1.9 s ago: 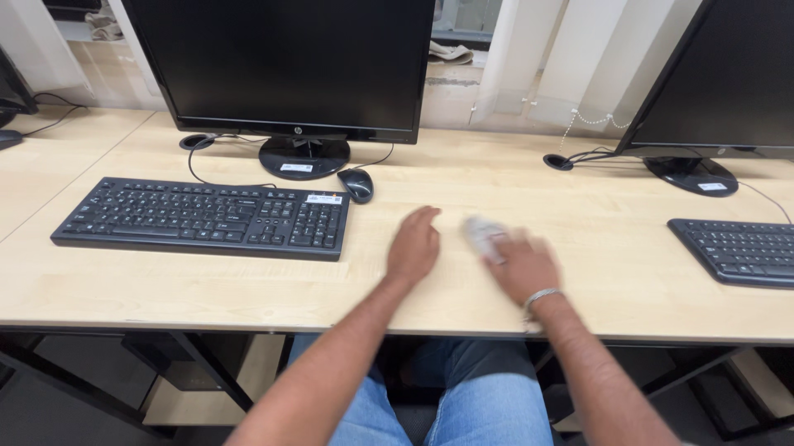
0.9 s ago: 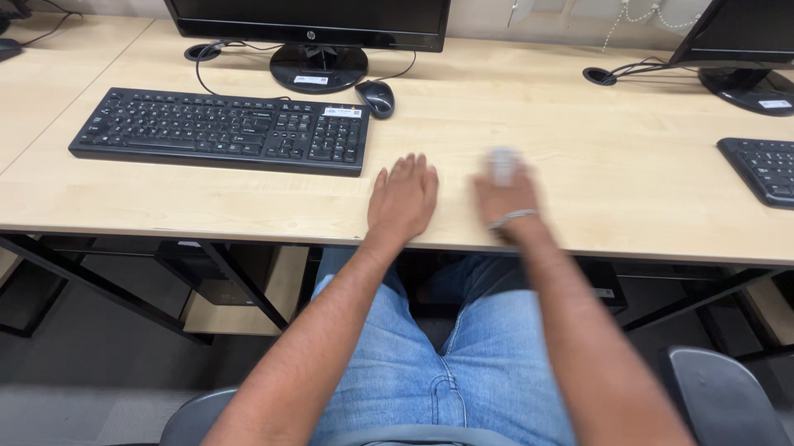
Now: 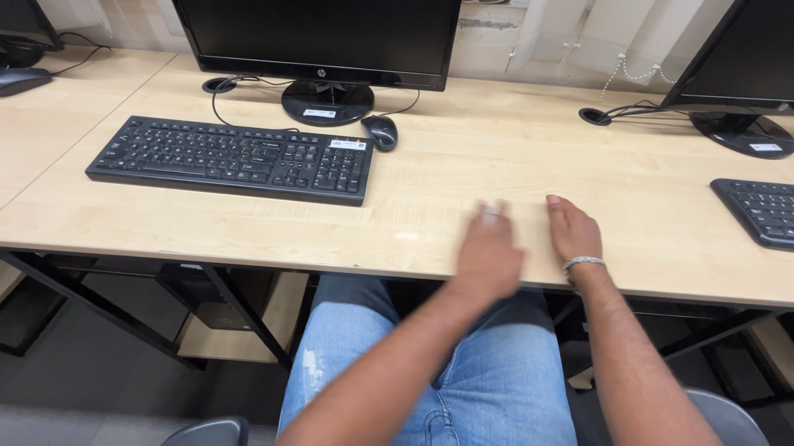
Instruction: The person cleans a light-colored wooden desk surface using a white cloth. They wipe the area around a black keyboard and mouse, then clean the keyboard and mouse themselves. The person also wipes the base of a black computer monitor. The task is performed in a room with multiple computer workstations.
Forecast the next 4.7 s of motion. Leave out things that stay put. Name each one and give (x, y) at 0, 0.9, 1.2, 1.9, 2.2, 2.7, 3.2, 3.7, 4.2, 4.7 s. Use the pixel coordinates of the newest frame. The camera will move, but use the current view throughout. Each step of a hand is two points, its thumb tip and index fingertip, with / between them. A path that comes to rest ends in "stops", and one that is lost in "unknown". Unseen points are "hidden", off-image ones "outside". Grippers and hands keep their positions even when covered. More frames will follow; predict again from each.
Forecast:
white cloth: (491, 217) (521, 252) (463, 232) (454, 200) (615, 207) (454, 182) (487, 180) (523, 174) (486, 163) (521, 153)
black HP monitor: (320, 32) (320, 32) (320, 32) (320, 32) (320, 32) (320, 32) (320, 32) (315, 15) (306, 18) (311, 32)
left hand: (525, 255)/(507, 221) (515, 244)/(525, 201) (453, 212)/(442, 179) (417, 188)/(409, 170) (421, 187)/(410, 173) (422, 164)/(409, 165) (434, 158)/(422, 147) (438, 142)/(418, 117) (443, 121)/(421, 103) (418, 136)/(390, 127)
right hand: (553, 199)/(553, 203) (546, 202)/(544, 205) (476, 232)/(474, 212) (452, 226)/(451, 200) (582, 214)/(608, 199) (448, 200)/(442, 185) (456, 183)/(477, 170) (496, 182)/(518, 166) (461, 175)/(479, 159) (495, 155)/(514, 146)

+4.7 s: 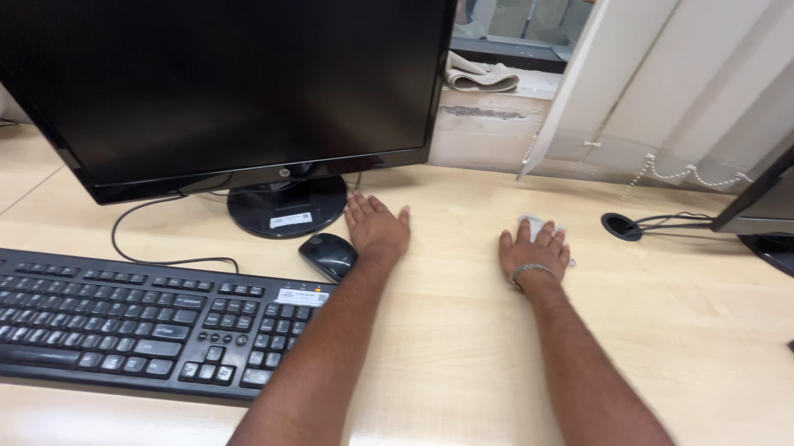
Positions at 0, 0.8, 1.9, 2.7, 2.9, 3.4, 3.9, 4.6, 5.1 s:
white cloth: (537, 230) (559, 228) hidden (520, 207) (577, 210) (490, 189) (427, 188) (466, 198) (399, 183)
left hand: (407, 208)/(372, 193) (409, 220)/(405, 210) (394, 202)/(388, 195) (400, 202)/(398, 192) (402, 204)/(395, 193) (400, 204)/(391, 190) (403, 192)/(397, 191) (407, 192)/(404, 182) (403, 197)/(384, 187)
right hand: (506, 233)/(527, 219) (514, 222)/(550, 209) (435, 231)/(434, 212) (523, 222)/(533, 211) (556, 220)/(576, 203) (483, 203)/(485, 190) (418, 204)/(424, 192) (446, 212)/(457, 192) (443, 215)/(441, 198)

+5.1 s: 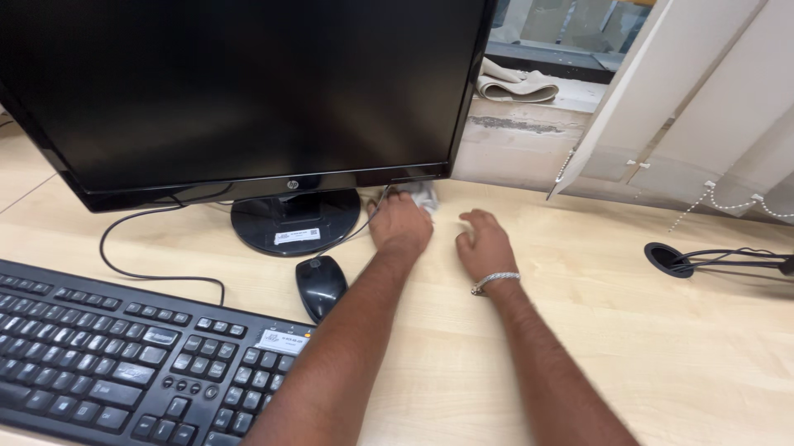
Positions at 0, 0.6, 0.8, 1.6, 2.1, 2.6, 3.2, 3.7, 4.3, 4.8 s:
white cloth: (418, 196) (450, 197) (393, 194) (378, 193) (466, 206) (444, 237) (470, 298) (501, 386) (733, 367) (556, 320)
left hand: (422, 212)/(401, 199) (460, 209)/(449, 198) (413, 204)/(393, 192) (405, 200)/(379, 179) (488, 231)/(483, 203) (471, 259)/(449, 225) (506, 343)/(485, 287) (502, 410)/(492, 342) (474, 372)/(461, 317) (453, 345)/(451, 321)
right hand: (466, 234)/(464, 215) (486, 226)/(486, 228) (484, 226)/(483, 230) (480, 225)/(483, 232) (488, 217)/(488, 220) (481, 243)/(482, 232) (489, 307)/(481, 275) (505, 401)/(509, 342) (690, 358)/(712, 345) (524, 340)/(522, 307)

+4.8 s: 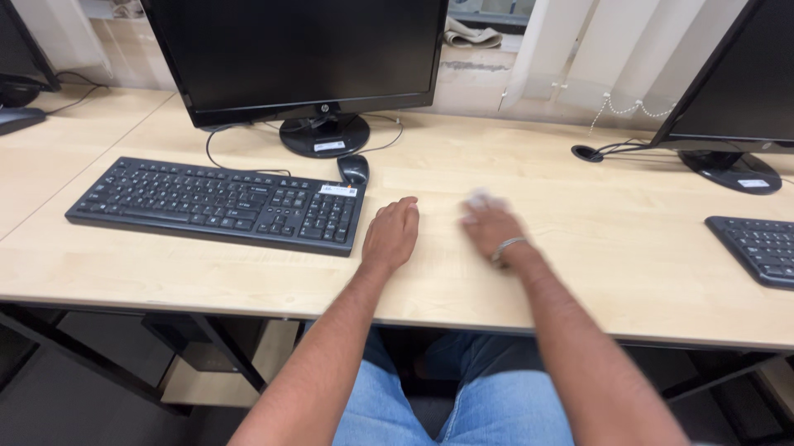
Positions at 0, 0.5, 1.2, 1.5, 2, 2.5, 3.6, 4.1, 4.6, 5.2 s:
white cloth: (481, 201) (442, 220) (482, 219) (463, 216) (468, 222) (463, 211) (449, 226) stops
black keyboard: (220, 206) (220, 206) (221, 195) (262, 208) (309, 228) (308, 216) (298, 236) stops
left hand: (411, 207)/(413, 202) (424, 223)/(420, 208) (324, 222)/(303, 187) (378, 241)/(325, 201) (254, 194)/(243, 186) (201, 195)/(166, 177) (282, 141)/(301, 156) (291, 147)/(306, 157) (212, 161)/(217, 167) (212, 163)/(243, 152)
right hand: (465, 220)/(466, 205) (421, 249)/(429, 219) (439, 236)/(461, 217) (428, 228)/(445, 215) (443, 225)/(460, 215) (426, 242)/(461, 207) (398, 171)/(394, 175) (420, 147)/(406, 156) (422, 162)/(420, 164) (425, 134)/(405, 160)

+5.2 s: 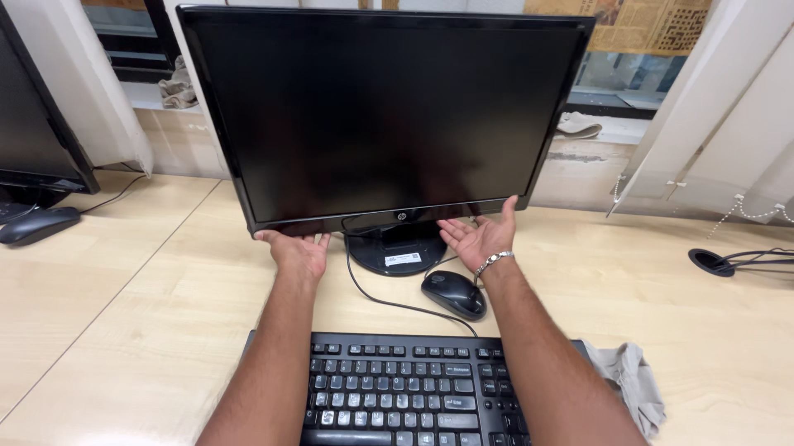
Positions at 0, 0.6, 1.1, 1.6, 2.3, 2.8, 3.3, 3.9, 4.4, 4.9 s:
white cloth: (630, 382) (630, 382) (630, 382) (630, 382) (612, 397) (621, 329) (650, 365) (677, 376) (674, 371) (720, 354)
black wired mouse: (454, 295) (454, 295) (454, 295) (453, 285) (646, 352) (661, 398) (635, 410) (635, 410) (635, 410) (631, 386)
black HP monitor: (388, 118) (445, 114) (451, 113) (436, 142) stops
left hand: (256, 234)/(289, 215) (321, 210)/(359, 221) (359, 210)/(365, 217) (444, 247)/(436, 233) (588, 351)/(578, 331) (571, 283)/(578, 274) (620, 300)/(600, 298) (651, 298)/(620, 274) (623, 293)/(618, 295) (619, 334)/(598, 320)
right hand: (517, 196)/(478, 220) (555, 200)/(520, 229) (508, 215)/(510, 223) (448, 273)/(452, 245) (608, 328)/(637, 304) (628, 335)/(637, 313) (646, 338)/(636, 302) (696, 314)/(678, 314) (675, 322)/(699, 326) (702, 342)/(694, 304)

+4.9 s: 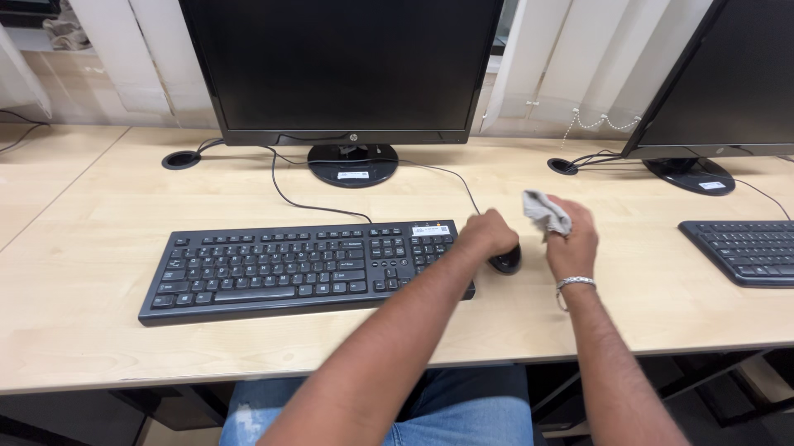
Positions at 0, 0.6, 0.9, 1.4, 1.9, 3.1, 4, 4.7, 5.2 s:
white cloth: (546, 213) (513, 211) (488, 209) (494, 205) (495, 206) (476, 200) (475, 196) (472, 184) (458, 189)
black wired mouse: (505, 256) (496, 225) (493, 230) (489, 237) (490, 235) (476, 187) (463, 181) (458, 178) (454, 176)
left hand: (507, 233)/(495, 228) (497, 204)/(503, 210) (481, 210)/(500, 202) (481, 216)/(500, 210) (482, 216)/(497, 205) (459, 190)/(485, 183) (446, 188)/(479, 187) (470, 185)/(488, 184) (439, 177)/(461, 169)
right hand: (555, 225)/(549, 198) (514, 215)/(518, 205) (489, 230)/(496, 197) (497, 217)/(496, 195) (501, 219)/(499, 197) (481, 226)/(482, 191) (464, 222)/(486, 183) (468, 210)/(481, 173) (458, 215)/(473, 187)

